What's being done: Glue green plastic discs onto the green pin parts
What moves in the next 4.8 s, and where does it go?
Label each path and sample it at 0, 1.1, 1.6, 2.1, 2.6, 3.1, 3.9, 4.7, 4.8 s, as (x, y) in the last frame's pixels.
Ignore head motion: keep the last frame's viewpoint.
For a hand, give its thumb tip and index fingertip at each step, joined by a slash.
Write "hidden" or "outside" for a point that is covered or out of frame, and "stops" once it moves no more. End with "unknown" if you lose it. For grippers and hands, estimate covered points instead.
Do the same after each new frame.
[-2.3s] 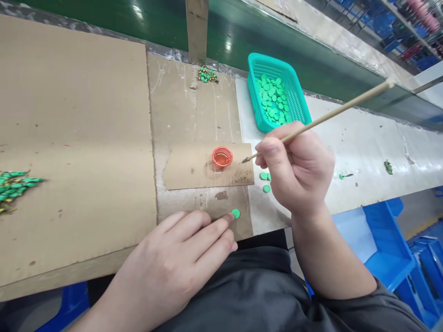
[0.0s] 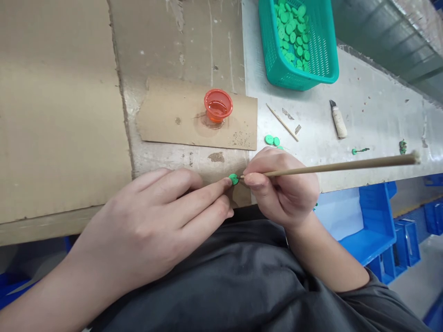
wooden glue stick with needle tip: (327, 168) hidden (274, 3) (296, 61) (297, 88) (297, 101) (320, 161) (304, 156) (305, 156)
left hand: (218, 211)/(225, 202) (220, 204)/(222, 195) (220, 206)/(221, 200) (217, 206)/(218, 202) (219, 207)/(222, 197) (218, 206)/(223, 198) (216, 210)/(223, 203) (217, 213)/(219, 209) (219, 214)/(220, 209)
right hand: (244, 182)/(247, 192) (234, 14)/(252, 99) (214, 48)/(237, 104) (246, 86)/(261, 125) (261, 90)/(271, 109) (264, 108)/(270, 114) (247, 179)/(251, 186) (243, 175)/(248, 183) (242, 174)/(248, 182)

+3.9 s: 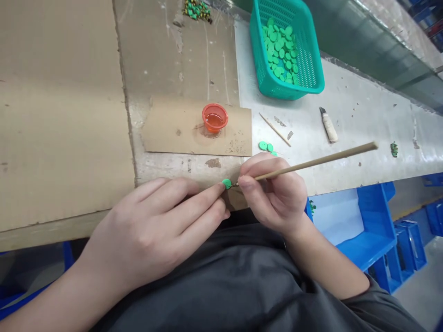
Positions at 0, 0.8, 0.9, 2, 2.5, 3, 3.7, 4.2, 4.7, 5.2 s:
wooden glue stick with needle tip: (303, 166) (291, 161) (291, 161) (260, 56) (303, 96) (287, 112) (288, 162) (296, 161) (289, 162) (284, 250)
left hand: (213, 214)/(220, 207) (214, 216)/(216, 213) (216, 217)/(217, 213) (214, 212)/(219, 207) (213, 211)/(217, 210) (214, 212)/(220, 208) (215, 215)/(217, 210) (218, 219)/(214, 215) (220, 217)/(215, 215) (210, 214)/(218, 210)
right hand: (240, 183)/(244, 189) (237, 179)/(242, 187) (236, 179)/(241, 186) (218, 95)/(233, 124) (241, 122)/(244, 136) (244, 134)/(244, 144) (236, 178)/(240, 185) (236, 178)/(243, 186) (236, 178)/(243, 187) (235, 205)/(238, 214)

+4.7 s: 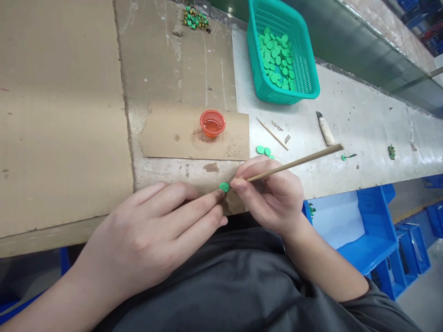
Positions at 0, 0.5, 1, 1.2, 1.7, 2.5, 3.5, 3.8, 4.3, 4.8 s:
wooden glue stick with needle tip: (285, 167) (281, 255) (307, 199) (289, 182) (293, 160) (247, 171) (322, 158) (293, 155) (282, 162) (275, 163)
left hand: (218, 221)/(213, 219) (207, 219)/(216, 214) (212, 220)/(219, 214) (197, 210)/(208, 205) (203, 188)/(200, 186) (222, 213)/(220, 208) (212, 203)/(218, 201) (216, 209)/(223, 205) stops
right hand: (233, 183)/(240, 192) (232, 210)/(235, 218) (270, 178)/(260, 165) (280, 176)/(270, 144) (274, 172)/(287, 160) (242, 175)/(242, 190) (283, 169)/(274, 173) (257, 173)/(248, 184) (243, 181)/(243, 193) (240, 181)/(239, 190)

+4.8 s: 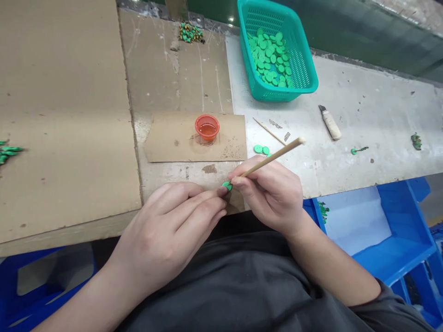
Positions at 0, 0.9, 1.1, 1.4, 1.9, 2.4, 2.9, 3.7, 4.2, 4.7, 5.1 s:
wooden glue stick with needle tip: (266, 161) (283, 153) (277, 154) (273, 156) (275, 161) (272, 155) (266, 139) (282, 139) (272, 139) (254, 146) (271, 143)
small green and gold pin part: hidden (223, 182) (226, 182) (228, 183) (230, 184) (232, 185) stops
left hand: (215, 208)/(223, 206) (212, 181)/(216, 181) (220, 183)/(223, 184) (222, 185)/(224, 185) (223, 187)/(230, 187) (225, 185)/(232, 185) (232, 185)/(234, 186) (231, 184)/(228, 185) (229, 183)/(229, 183) stops
right hand: (232, 181)/(232, 189) (273, 164)/(286, 152) (269, 169)/(274, 152) (265, 175)/(265, 171) (268, 178)/(270, 178) (269, 181)/(267, 189) (257, 172)/(249, 176) (258, 173)/(258, 180) (251, 176)/(251, 181) (250, 180)/(242, 185) (253, 175)/(242, 176)

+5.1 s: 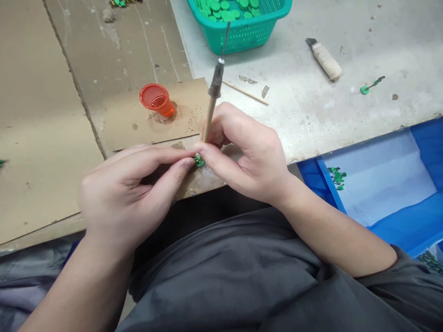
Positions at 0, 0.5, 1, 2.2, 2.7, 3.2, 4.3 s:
wooden glue stick with needle tip: (214, 92) (182, 101) (232, 114) (205, 124) (251, 103) (229, 111) (233, 118)
right hand: (204, 140)/(192, 144) (196, 147)/(190, 155) (197, 154)/(207, 164) (192, 156)/(197, 168) (209, 146)/(217, 157) (195, 154)/(203, 162) (194, 158)/(198, 164)

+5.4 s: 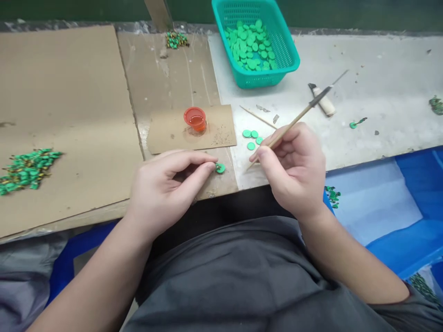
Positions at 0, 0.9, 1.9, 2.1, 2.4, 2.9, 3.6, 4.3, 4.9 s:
wooden glue stick with needle tip: (296, 121) (264, 166) (261, 172) (260, 166) (274, 131) (266, 131) (246, 126) (234, 129) (261, 126)
green plastic disc: (220, 169) (233, 195) (235, 196) (231, 191) (212, 171) (214, 172) stops
small green and gold pin part: (217, 167) (225, 185) (228, 187) (223, 184) (217, 177) (210, 170) stops
left hand: (211, 164)/(215, 165) (225, 173)/(218, 183) (219, 178)/(224, 187) (210, 175)/(219, 181) (205, 170)/(215, 171) (207, 168)/(210, 167) stops
right hand: (258, 149)/(266, 155) (224, 213)/(235, 201) (222, 211)/(230, 204) (234, 186)/(230, 186) (253, 148)/(242, 163) (243, 160)/(237, 168) (219, 160)/(221, 172) (215, 162)/(208, 163) (224, 159)/(227, 170)

